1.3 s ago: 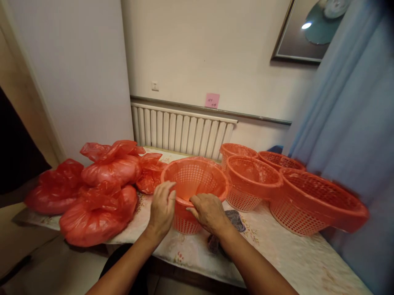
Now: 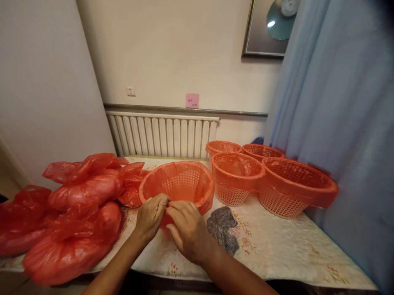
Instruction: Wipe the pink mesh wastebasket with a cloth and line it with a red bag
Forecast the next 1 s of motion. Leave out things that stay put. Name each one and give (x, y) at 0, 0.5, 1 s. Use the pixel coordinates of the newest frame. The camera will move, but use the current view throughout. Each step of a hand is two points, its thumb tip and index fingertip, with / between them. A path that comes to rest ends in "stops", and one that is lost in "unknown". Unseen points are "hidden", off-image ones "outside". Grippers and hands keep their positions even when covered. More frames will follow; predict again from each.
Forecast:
left hand: (167, 198)/(171, 206) (201, 206)/(203, 198) (179, 217)/(178, 223)
right hand: (171, 225)/(166, 213) (222, 213)/(219, 198) (215, 218)/(211, 204)

